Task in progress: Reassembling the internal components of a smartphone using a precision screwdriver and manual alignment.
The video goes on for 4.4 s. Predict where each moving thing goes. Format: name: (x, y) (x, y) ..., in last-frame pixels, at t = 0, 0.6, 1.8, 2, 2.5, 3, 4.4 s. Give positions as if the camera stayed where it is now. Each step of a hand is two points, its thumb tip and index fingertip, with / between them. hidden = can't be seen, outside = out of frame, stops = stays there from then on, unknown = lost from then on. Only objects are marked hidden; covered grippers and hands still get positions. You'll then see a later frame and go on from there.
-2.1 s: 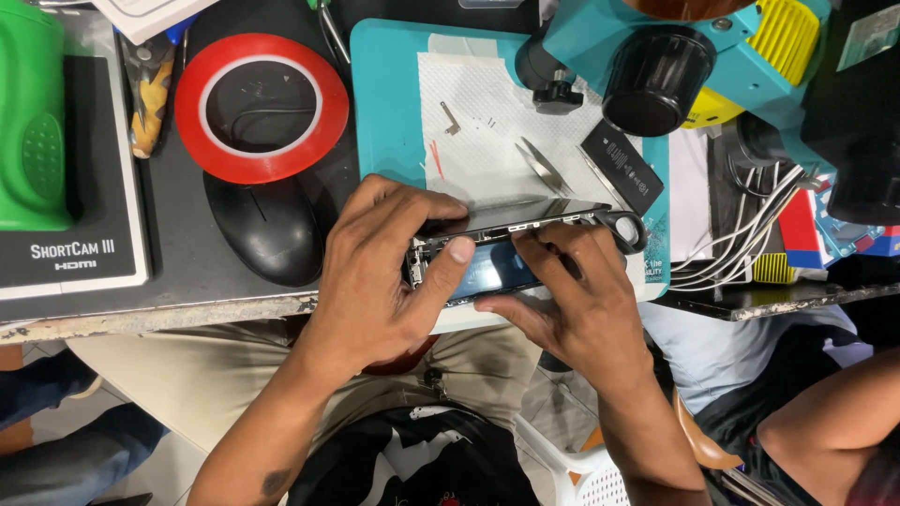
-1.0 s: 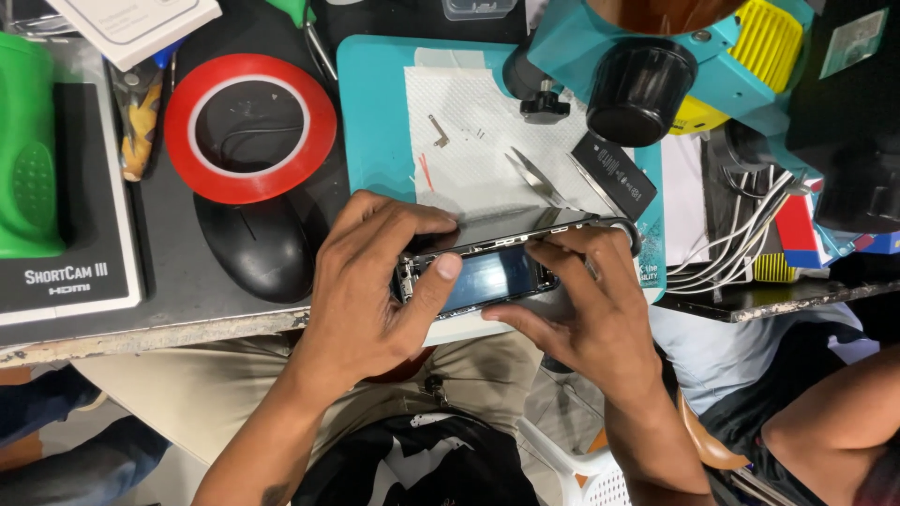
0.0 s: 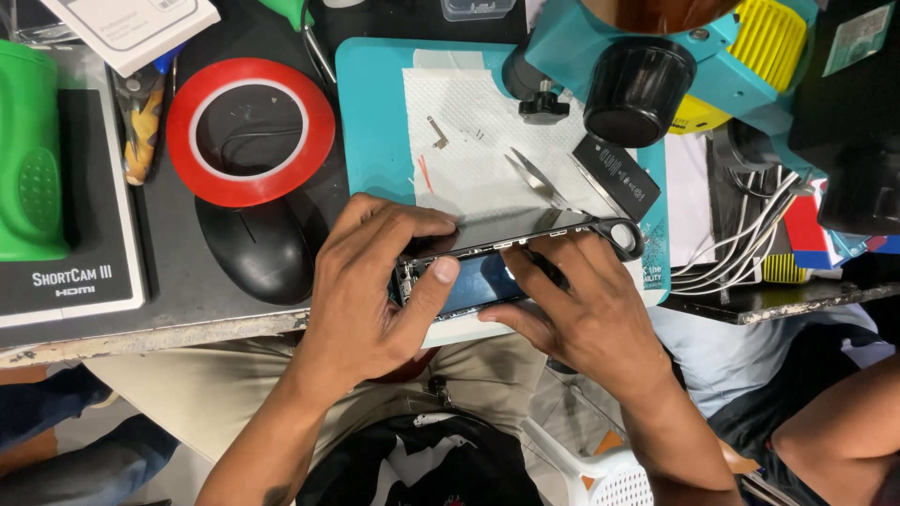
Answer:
opened black smartphone: (482, 271) (483, 274) (486, 283) (479, 287) (477, 289) (485, 284) (484, 271)
left hand: (451, 260)/(450, 235) (450, 260)/(451, 235) (462, 300)/(447, 259) (456, 304)/(445, 263) (455, 307)/(444, 262) (454, 284)/(448, 249) (451, 250)/(457, 229)
right hand: (478, 316)/(508, 255) (476, 315)/(508, 253) (499, 209)/(473, 192) (500, 150)/(466, 152) (453, 135)/(445, 124) (558, 282)/(553, 275) (466, 359)/(491, 258)

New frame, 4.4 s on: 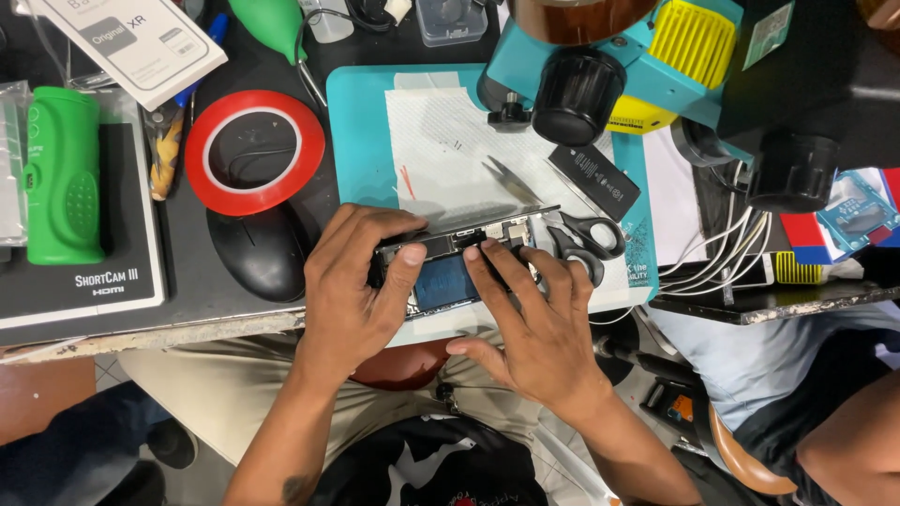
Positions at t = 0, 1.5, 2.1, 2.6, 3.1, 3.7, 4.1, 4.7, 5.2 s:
opened black smartphone: (456, 264) (449, 264) (464, 261) (460, 270) (435, 285) stops
blue-capped precision screwdriver: hidden hidden hidden hidden hidden hidden (148, 54) (175, 43) (179, 62)
white battery box: (127, 37) (127, 37) (127, 37) (127, 37) (127, 37) (99, 7) outside outside outside
left hand: (418, 243)/(427, 226) (422, 246)/(431, 229) (420, 247)/(429, 224) (426, 283)/(421, 252) (411, 294)/(412, 266) (413, 291)/(411, 265) (420, 293)/(420, 266) (411, 291)/(412, 264) (410, 292)/(412, 268)
right hand: (445, 348)/(467, 254) (443, 342)/(469, 252) (487, 338)/(517, 258) (532, 358)/(564, 284) (231, 113)/(199, 91) (266, 75)/(246, 77) (207, 1)/(73, 7) (211, 19)/(159, 17) (200, 37)/(172, 53)

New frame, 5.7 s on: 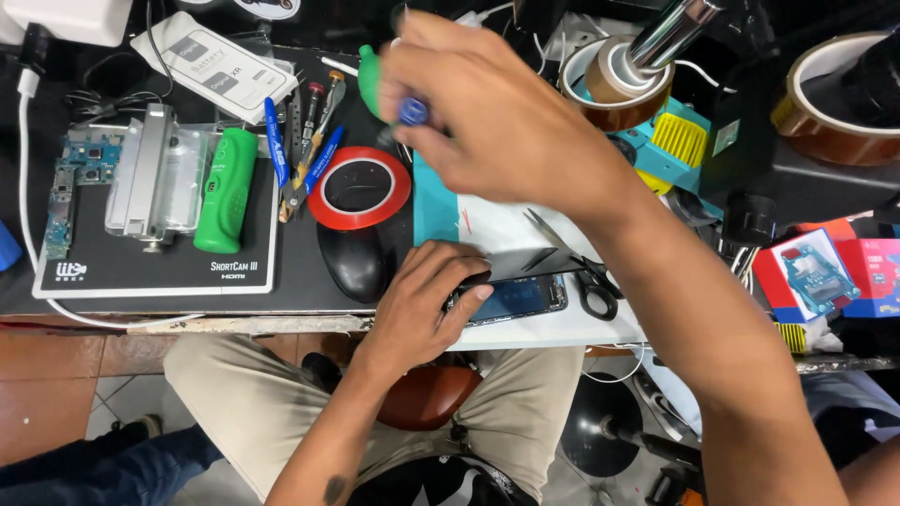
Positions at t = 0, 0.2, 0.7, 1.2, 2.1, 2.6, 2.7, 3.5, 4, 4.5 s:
opened black smartphone: (512, 287) (515, 286) (518, 287) (519, 286) (528, 276) stops
blue-capped precision screwdriver: (402, 119) (491, 170) (522, 180) (558, 192) (607, 242) (613, 264) (610, 268) (602, 268) (587, 280) (602, 259)
left hand: (487, 290)/(485, 274) (490, 290)/(487, 275) (493, 289)/(492, 272) (494, 277)/(500, 262) (520, 277)/(519, 263) (513, 268)/(518, 263) stops
right hand: (422, 123)/(406, 116) (482, 168)/(471, 166) (516, 191)/(533, 173) (553, 202)/(581, 185) (600, 247)/(667, 241) (614, 271)/(698, 274) (612, 279)/(691, 271) (606, 275)/(664, 261) (627, 288)/(583, 268) (566, 268)/(668, 239)

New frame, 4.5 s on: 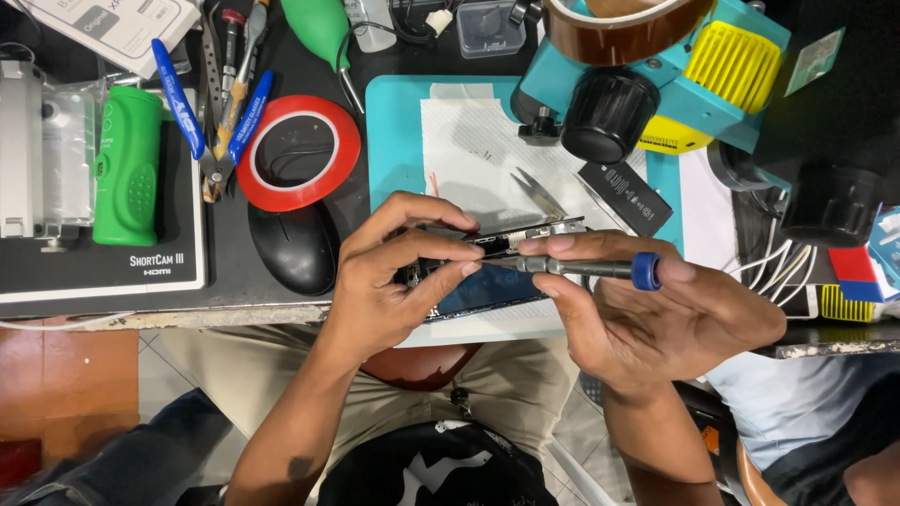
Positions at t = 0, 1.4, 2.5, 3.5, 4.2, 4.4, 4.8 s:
blue-capped precision screwdriver: (582, 267) (562, 249) (548, 238) (546, 250) stops
left hand: (474, 263)/(478, 249) (441, 234)/(467, 240) (438, 235)/(462, 241) (447, 249)/(469, 242) (442, 250)/(465, 243) stops
right hand: (536, 273)/(673, 262) (538, 260)/(605, 247) (528, 251)/(571, 234) (516, 257)/(569, 245) (530, 254)/(570, 245) (530, 256)/(566, 245) (515, 262)/(567, 244)

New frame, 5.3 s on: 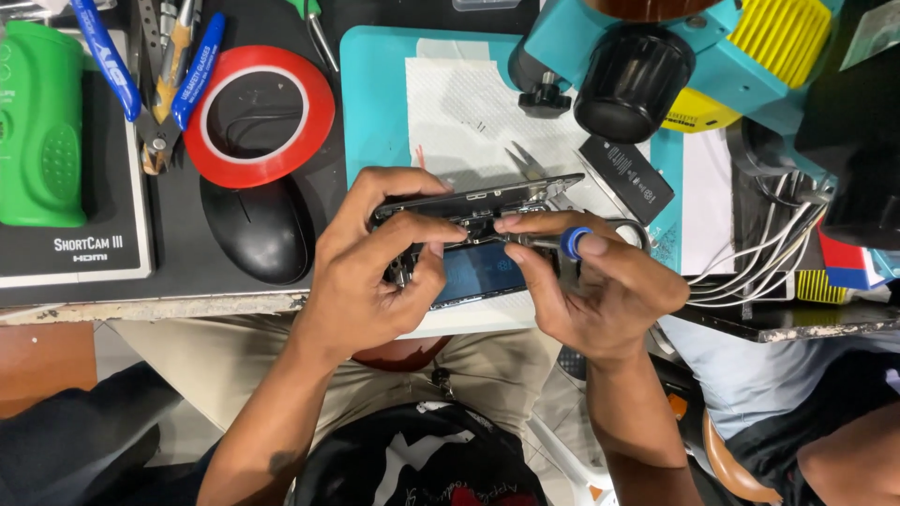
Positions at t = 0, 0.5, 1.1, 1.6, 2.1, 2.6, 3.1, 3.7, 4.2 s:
blue-capped precision screwdriver: (540, 240) (534, 246) (534, 247) (532, 247) (529, 246) (530, 246) (528, 244) (550, 270) (467, 101)
left hand: (426, 238)/(459, 229) (424, 238)/(460, 229) (424, 238)/(460, 229) (424, 238)/(458, 229) (423, 239)/(457, 230) (448, 239)/(462, 220) (450, 236)/(464, 214) (444, 236)/(460, 216) (426, 253)/(445, 258)
right hand: (510, 248)/(581, 235) (500, 250)/(578, 237) (500, 249)/(579, 255) (499, 249)/(576, 247) (499, 247)/(570, 246) (501, 244)/(575, 250) (498, 243)/(573, 249) (518, 272)/(597, 279) (456, 131)/(492, 69)

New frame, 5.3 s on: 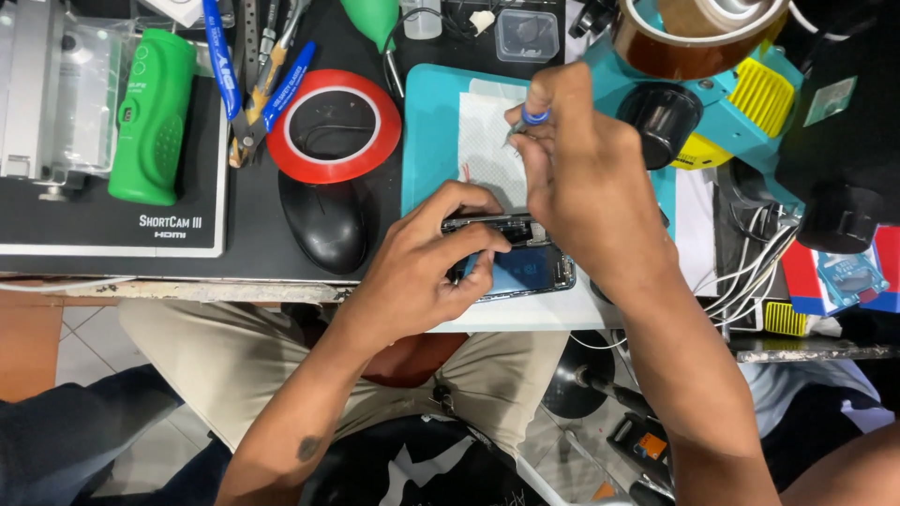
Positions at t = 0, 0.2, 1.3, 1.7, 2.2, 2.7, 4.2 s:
blue-capped precision screwdriver: (525, 122) (520, 122) (614, 250) (614, 253) (613, 256) (608, 259) (607, 262)
left hand: (487, 246)/(501, 249) (488, 247)/(499, 249) (510, 251)/(505, 238) stops
right hand: (521, 137)/(537, 108) (519, 139)/(535, 109) (594, 248)/(687, 252) (593, 252)/(683, 256) (591, 257)/(682, 259) (591, 263)/(681, 262) (589, 267)/(679, 268)

